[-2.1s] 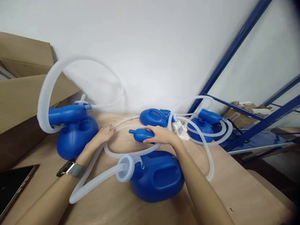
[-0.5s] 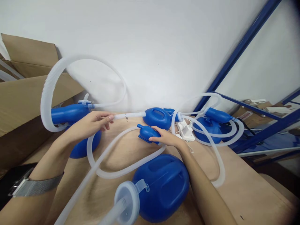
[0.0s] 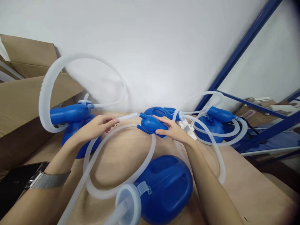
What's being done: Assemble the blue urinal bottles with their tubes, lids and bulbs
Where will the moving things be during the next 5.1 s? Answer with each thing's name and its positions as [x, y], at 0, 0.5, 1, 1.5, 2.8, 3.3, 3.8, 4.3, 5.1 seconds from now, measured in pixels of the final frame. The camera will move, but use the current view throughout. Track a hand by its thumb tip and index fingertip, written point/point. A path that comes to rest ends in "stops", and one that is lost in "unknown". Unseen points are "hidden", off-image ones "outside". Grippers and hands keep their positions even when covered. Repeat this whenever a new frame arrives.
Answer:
blue bulb receiver: [154, 124] [158, 124] [160, 125] [160, 128] [158, 131] [154, 132] [164, 122] [165, 118] [160, 120]
white corrugated tube with lid: [87, 175] [83, 179] [84, 180] [84, 182] [82, 184] [81, 186] [90, 183] [94, 179] [85, 155]
left hand: [123, 120]/[118, 127] [124, 121]/[124, 120] [130, 125]/[123, 133] [131, 127]/[119, 136] [132, 132]/[124, 142] [132, 133]/[122, 144] [135, 124]/[132, 119] [137, 117]/[138, 122] [137, 121]/[130, 133]
right hand: [153, 131]/[150, 115] [157, 129]/[157, 117] [159, 132]/[157, 116] [158, 137]/[154, 118] [156, 139]/[150, 121] [153, 138]/[147, 123] [160, 131]/[160, 112] [161, 128]/[163, 109] [157, 130]/[158, 111]

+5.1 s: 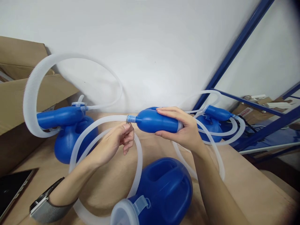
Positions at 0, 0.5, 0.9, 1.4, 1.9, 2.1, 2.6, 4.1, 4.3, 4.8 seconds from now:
blue urinal bottle: [165, 191] [165, 191] [165, 191] [165, 191] [165, 191] [165, 191] [165, 191] [162, 184] [144, 178] [138, 149]
blue bulb receiver: [156, 121] [156, 121] [154, 121] [153, 122] [155, 121] [164, 116] [195, 104] [229, 104] [204, 106] [156, 122]
white corrugated tube with lid: [74, 162] [73, 162] [69, 162] [68, 163] [69, 163] [83, 182] [115, 149] [143, 129] [145, 114] [132, 104]
left hand: [132, 123]/[125, 137] [132, 124]/[121, 135] [130, 128]/[124, 138] [131, 126]/[125, 136] [134, 124]/[136, 135] [137, 126]/[137, 133] [119, 143]/[113, 124] [117, 145]/[132, 140] [114, 128]/[120, 129] [108, 118]/[109, 116]
right hand: [153, 133]/[154, 112] [153, 133]/[153, 114] [151, 132]/[149, 116] [151, 132]/[150, 116] [153, 131]/[152, 115] [159, 123]/[163, 107] [188, 106]/[207, 88] [234, 102]/[247, 100] [206, 103]/[215, 98] [154, 123]/[155, 114]

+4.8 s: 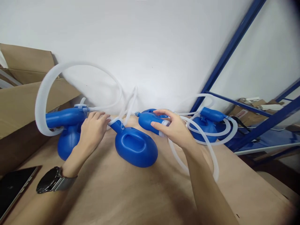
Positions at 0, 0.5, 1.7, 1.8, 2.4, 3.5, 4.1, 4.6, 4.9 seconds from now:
blue urinal bottle: [136, 147] [135, 151] [138, 143] [138, 143] [123, 144] [113, 135] [112, 130] stops
blue bulb receiver: [152, 122] [139, 134] [135, 122] [134, 122] [117, 117] [106, 111] [105, 108] stops
white corrugated tube with lid: [130, 105] [117, 111] [107, 112] [107, 112] [107, 109] [128, 109] [130, 106] stops
blue urinal bottle: [155, 112] [155, 112] [155, 112] [155, 112] [155, 112] [155, 112] [162, 116] hidden [128, 163]
white corrugated tube with lid: [214, 159] [214, 159] [214, 159] [214, 159] [214, 159] [219, 160] [205, 135] [200, 130] [170, 140]
left hand: [108, 119]/[109, 117] [108, 123]/[111, 115] [122, 132]/[118, 117] [125, 135]/[121, 118] [116, 121]/[97, 104] [115, 138]/[116, 129] [117, 131]/[114, 124] [117, 132]/[116, 125] [120, 125]/[120, 129]
right hand: [150, 122]/[151, 114] [134, 137]/[130, 129] [127, 131]/[140, 112] [126, 130]/[139, 113] [139, 119]/[132, 120] [175, 122]/[184, 111] [169, 113]/[172, 108] [179, 128]/[181, 110] [154, 136]/[156, 120]

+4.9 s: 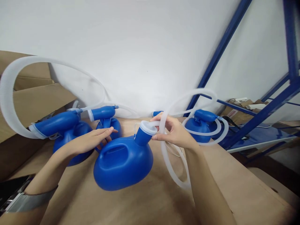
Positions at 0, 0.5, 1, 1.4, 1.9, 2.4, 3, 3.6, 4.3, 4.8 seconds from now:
blue urinal bottle: [123, 162] [88, 183] [97, 182] [101, 181] [100, 181] [100, 176] [100, 175] [96, 176] [90, 179] [87, 183]
white corrugated tube with lid: [164, 141] [147, 153] [162, 166] [188, 154] [187, 153] [186, 155] [184, 153] [197, 149] stops
white plastic ring: hidden hidden hidden hidden hidden hidden hidden [135, 150] [125, 149] [129, 148]
left hand: [116, 129]/[116, 133] [116, 156]/[117, 150] [126, 155]/[119, 153] [129, 152]/[123, 156] [128, 152]/[126, 153] [125, 161]/[126, 148] [125, 168]/[126, 149] [120, 171]/[122, 151] [113, 173]/[117, 153] [107, 182]/[116, 157]
right hand: [150, 138]/[151, 123] [136, 158]/[135, 142] [149, 147]/[161, 150] [120, 161]/[126, 152] [121, 154]/[126, 151] [128, 131]/[126, 146] [138, 122]/[132, 135] [138, 142]/[136, 129] [119, 157]/[133, 155] [126, 152]/[135, 153]

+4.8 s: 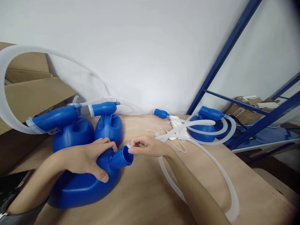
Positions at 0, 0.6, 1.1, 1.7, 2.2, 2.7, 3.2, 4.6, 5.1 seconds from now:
blue urinal bottle: [84, 181] [86, 179] [86, 177] [87, 177] [85, 179] [73, 185] [61, 183] stops
white corrugated tube with lid: [207, 153] [207, 153] [186, 154] [175, 155] [183, 153] [181, 161] [191, 153] [207, 153] [209, 151]
blue bulb receiver: [161, 114] [161, 114] [159, 113] [157, 112] [169, 74] [127, 133] [140, 157] [167, 155] [173, 151]
white plastic ring: [129, 146] [139, 156] stops
translucent cap with tethered ring: [155, 112] [155, 112] [152, 112] [150, 111] [157, 71] [112, 130] [127, 159] [154, 152] [177, 155]
left hand: [106, 181]/[116, 155] [104, 181]/[114, 156] [108, 179]/[114, 156] [107, 179]/[114, 156] [106, 180]/[115, 156] [100, 166]/[114, 133] [143, 152]/[142, 141] [118, 122]/[122, 119] [149, 144]/[148, 152]
right hand: [126, 151]/[136, 151] [150, 125]/[153, 121] unknown

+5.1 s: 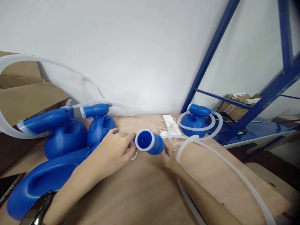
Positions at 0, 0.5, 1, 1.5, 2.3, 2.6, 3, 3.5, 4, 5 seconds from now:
white corrugated tube with lid: [187, 142] [187, 139] [190, 140] [190, 140] [190, 140] [190, 140] [192, 141] [193, 142] [188, 139] [172, 117]
blue bulb receiver: [151, 142] [157, 141] [148, 139] [147, 150] [146, 146] [147, 146] [150, 145] [142, 143] [136, 143] [106, 119]
translucent cap with tethered ring: [142, 141] [151, 138] [135, 137] [133, 148] [132, 142] [133, 142] [129, 150] [127, 156] [126, 160] [126, 160]
left hand: [135, 141]/[135, 148] [141, 136]/[144, 144] [131, 141]/[137, 141] [140, 154]/[128, 159] [139, 146]/[133, 150] [140, 144]/[134, 147] [140, 144]/[131, 148] [124, 155]/[132, 159] [135, 138]/[124, 128] [112, 122]/[106, 109]
right hand: [156, 147]/[160, 151] [158, 144]/[161, 152] [155, 146]/[159, 149] [156, 153]/[159, 154] [157, 150]/[160, 151] [156, 150]/[160, 151] [160, 148]/[163, 149] [156, 145]/[154, 143] [151, 139]/[147, 135] [130, 111]/[130, 116]

